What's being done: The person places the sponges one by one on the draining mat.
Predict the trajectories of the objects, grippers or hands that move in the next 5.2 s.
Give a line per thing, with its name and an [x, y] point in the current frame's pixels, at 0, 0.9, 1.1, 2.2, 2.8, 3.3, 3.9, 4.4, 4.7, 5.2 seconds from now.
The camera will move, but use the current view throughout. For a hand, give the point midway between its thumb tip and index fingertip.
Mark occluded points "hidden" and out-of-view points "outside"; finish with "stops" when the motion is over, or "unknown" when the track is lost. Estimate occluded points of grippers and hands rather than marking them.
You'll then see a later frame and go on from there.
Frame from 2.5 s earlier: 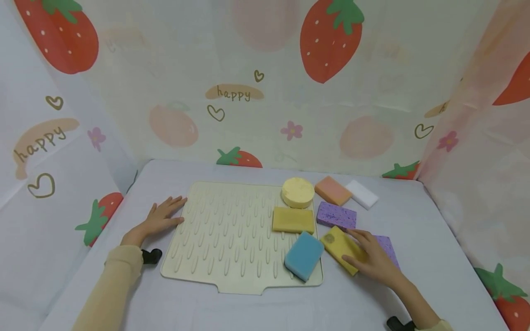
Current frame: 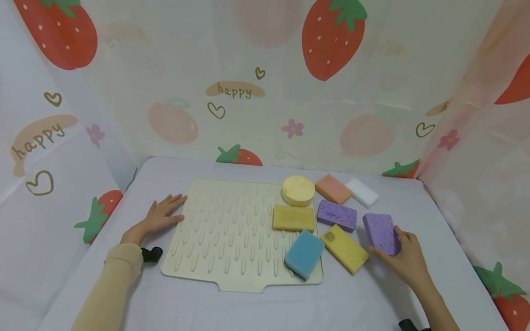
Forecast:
purple sponge: [382, 234] [344, 215] [336, 211] [294, 194] [282, 187] [272, 185] [264, 186] stops
right hand: [373, 232] [338, 213] [331, 210] [294, 194] [283, 186] [274, 184] [266, 184] [262, 185] stops

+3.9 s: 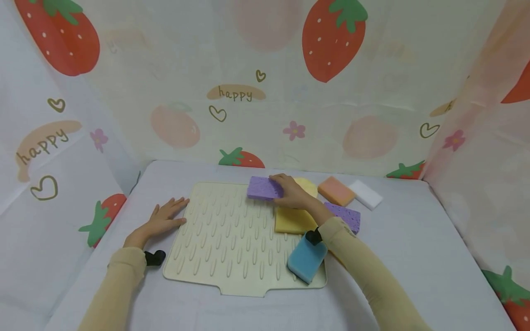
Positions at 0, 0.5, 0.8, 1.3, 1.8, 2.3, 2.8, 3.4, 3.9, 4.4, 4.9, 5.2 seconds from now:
right hand: [268, 187] [264, 187] [263, 189] [263, 189] [262, 188] [267, 179] [278, 173] [300, 174] [321, 178] [340, 182] [353, 188] [359, 192]

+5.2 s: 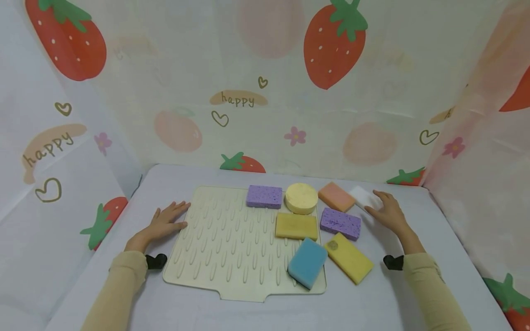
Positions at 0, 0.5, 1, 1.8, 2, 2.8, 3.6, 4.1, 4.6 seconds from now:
white sponge: [365, 199] [365, 199] [367, 199] [365, 189] [361, 187] [329, 188] [304, 196] [286, 199] [273, 203]
right hand: [359, 197] [361, 200] [363, 201] [360, 193] [356, 191] [327, 192] [302, 197] [287, 202] [276, 204]

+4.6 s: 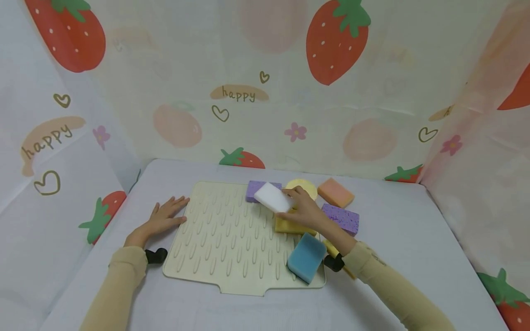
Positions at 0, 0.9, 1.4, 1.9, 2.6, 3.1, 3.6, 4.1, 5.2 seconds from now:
white sponge: [273, 199] [262, 202] [261, 205] [258, 206] [256, 211] stops
right hand: [276, 200] [266, 202] [266, 203] [263, 202] [260, 207] [260, 209] [266, 202] [284, 189] [328, 182]

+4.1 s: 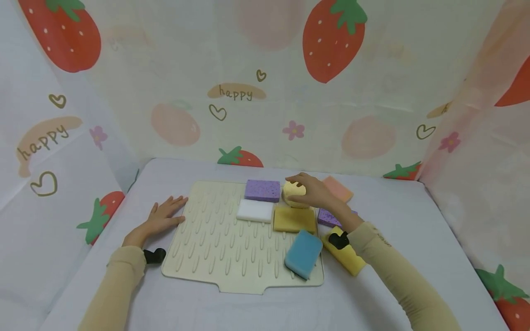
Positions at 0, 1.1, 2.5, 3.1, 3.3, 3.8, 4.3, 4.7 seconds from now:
right hand: [282, 188] [327, 180] [332, 190] [334, 193] [334, 194] [335, 194] [331, 188] [329, 187]

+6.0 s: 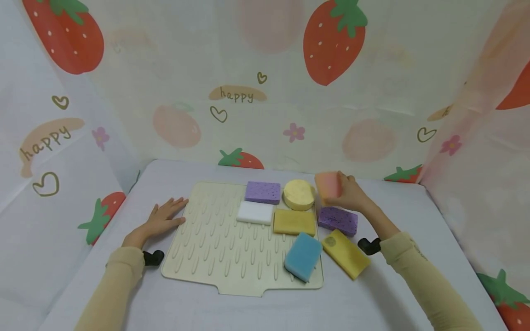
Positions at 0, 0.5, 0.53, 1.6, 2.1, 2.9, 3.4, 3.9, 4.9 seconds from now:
orange sponge: [329, 188] [315, 195] [314, 195] [290, 215] [279, 228] [266, 243] [259, 249] [259, 254] [261, 254]
right hand: [324, 184] [312, 191] [311, 192] [288, 209] [278, 217] [265, 232] [259, 238] [258, 244] [258, 245]

